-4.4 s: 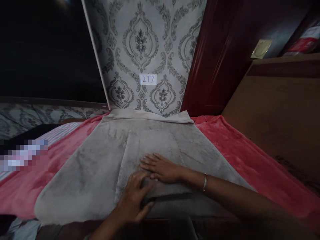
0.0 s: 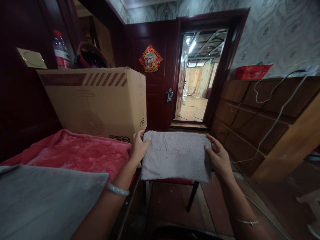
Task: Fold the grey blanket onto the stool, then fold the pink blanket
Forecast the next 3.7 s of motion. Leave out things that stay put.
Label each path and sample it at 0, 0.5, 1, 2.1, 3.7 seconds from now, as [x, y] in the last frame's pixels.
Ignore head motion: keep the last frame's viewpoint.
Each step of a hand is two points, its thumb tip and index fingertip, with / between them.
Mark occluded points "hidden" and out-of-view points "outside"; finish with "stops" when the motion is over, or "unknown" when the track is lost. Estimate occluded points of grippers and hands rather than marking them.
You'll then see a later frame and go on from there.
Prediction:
small folded grey blanket: [176, 156] [176, 156] [176, 152] [186, 159] hidden
left hand: [149, 137]/[146, 131] [164, 153]/[162, 132] [172, 153]/[166, 134] outside unknown
right hand: [204, 145]/[206, 136] [194, 146]/[195, 133] [187, 150]/[185, 132] [163, 169]/[157, 149] outside

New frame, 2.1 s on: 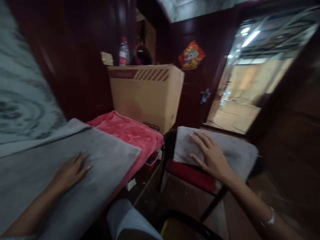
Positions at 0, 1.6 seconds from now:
left hand: [88, 163]/[87, 152] outside
right hand: [189, 155]/[188, 136] [82, 200]/[79, 189]

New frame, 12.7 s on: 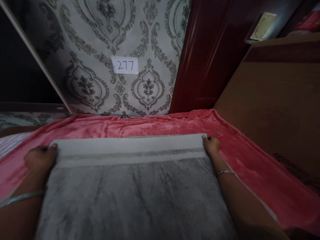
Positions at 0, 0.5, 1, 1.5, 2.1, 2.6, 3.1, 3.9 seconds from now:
grey blanket with pale border: [133, 187] [140, 190] [142, 190] [138, 190] [142, 199] [144, 189] [128, 185] [127, 177]
right hand: [203, 136]/[204, 138] [194, 136]/[193, 131] [148, 142]/[148, 139] [150, 141]/[148, 140] [204, 187]/[198, 169] [210, 188]/[206, 173] [233, 182]/[225, 172] [208, 144]/[210, 142]

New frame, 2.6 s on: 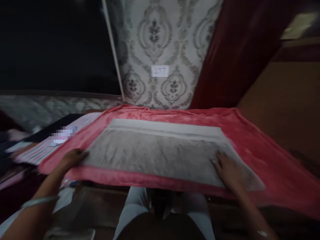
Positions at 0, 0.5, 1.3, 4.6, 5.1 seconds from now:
grey blanket with pale border: [162, 152] [153, 145] [151, 145] [146, 154] [149, 154]
left hand: [87, 154]/[82, 159] [139, 132]/[136, 127] [139, 135]/[137, 129] unknown
right hand: [212, 159]/[212, 152] [232, 157]/[228, 151] [219, 132]/[222, 132] [225, 134]/[226, 137] [223, 134]/[225, 137]

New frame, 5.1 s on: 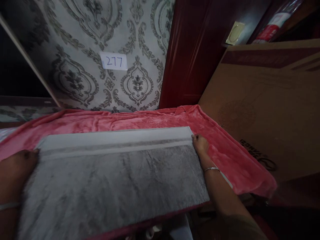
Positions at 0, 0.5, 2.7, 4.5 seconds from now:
grey blanket with pale border: [118, 177] [125, 176] hidden [153, 173]
right hand: [193, 135]/[195, 137] [191, 135]/[193, 134] [211, 159]/[207, 151] [135, 145]/[134, 130]

